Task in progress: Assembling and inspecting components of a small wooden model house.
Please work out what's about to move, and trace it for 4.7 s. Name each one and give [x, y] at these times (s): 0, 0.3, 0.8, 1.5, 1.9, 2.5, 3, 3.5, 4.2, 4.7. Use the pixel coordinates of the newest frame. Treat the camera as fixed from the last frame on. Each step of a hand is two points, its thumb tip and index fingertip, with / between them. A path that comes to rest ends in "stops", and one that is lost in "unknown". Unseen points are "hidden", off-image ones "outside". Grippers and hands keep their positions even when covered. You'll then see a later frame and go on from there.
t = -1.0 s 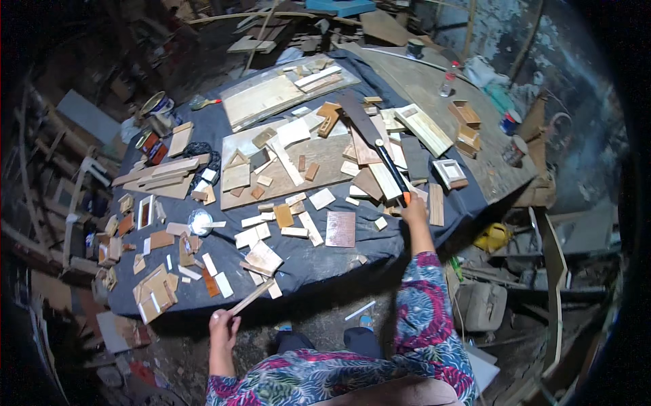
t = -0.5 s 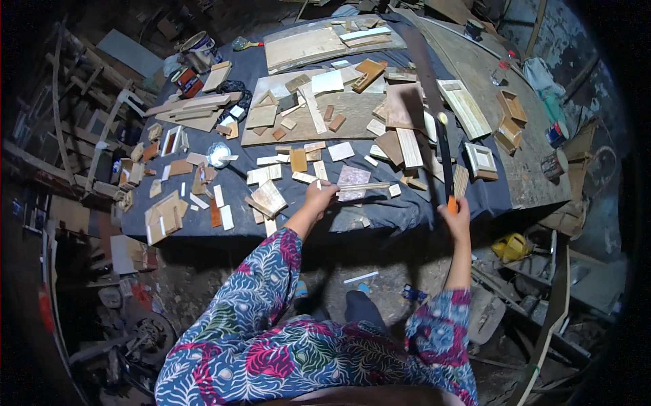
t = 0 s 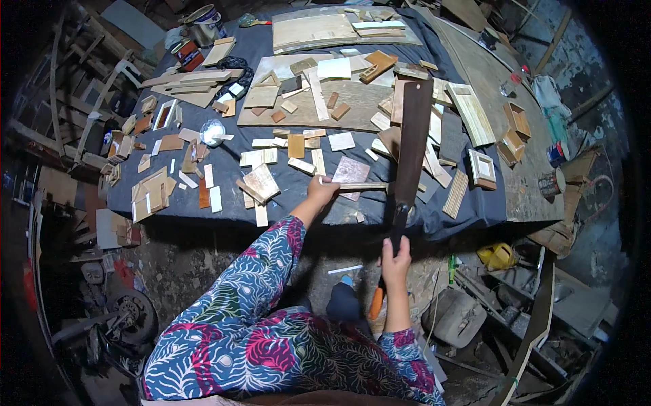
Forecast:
hand saw with black and orange handle: [405, 195] [376, 205] [358, 201] [356, 202] [354, 200] [354, 202] [355, 204] [353, 203] [351, 197] [358, 199]
left hand: [340, 185]/[332, 182] [346, 188]/[334, 184] [349, 188]/[334, 184] [349, 190]/[336, 186] [344, 188]/[331, 179] [334, 191]/[332, 187] [334, 188]/[336, 188] [351, 230]/[352, 219] [340, 227]/[335, 222] [355, 184]/[352, 179]
right hand: [390, 243]/[394, 239] [370, 237]/[376, 238] [360, 228]/[368, 232] [357, 230]/[367, 236] [357, 229]/[366, 235] [356, 230]/[365, 236] [356, 229]/[364, 235] [356, 230]/[365, 235] [356, 227]/[366, 231] [363, 227]/[371, 230]

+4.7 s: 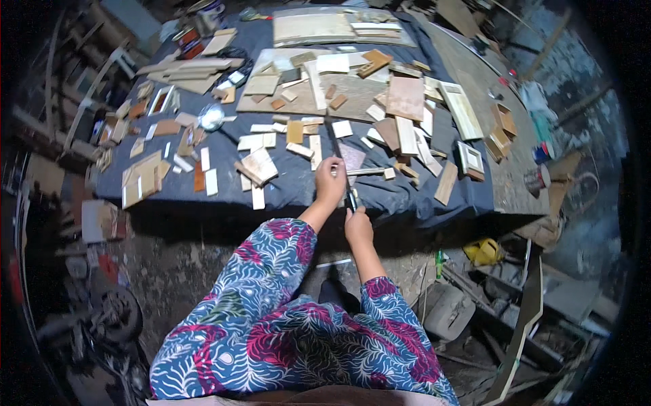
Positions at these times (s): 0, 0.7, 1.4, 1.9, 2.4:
left hand: [344, 168]/[342, 163] [331, 176]/[328, 168] [336, 179]/[335, 176] stops

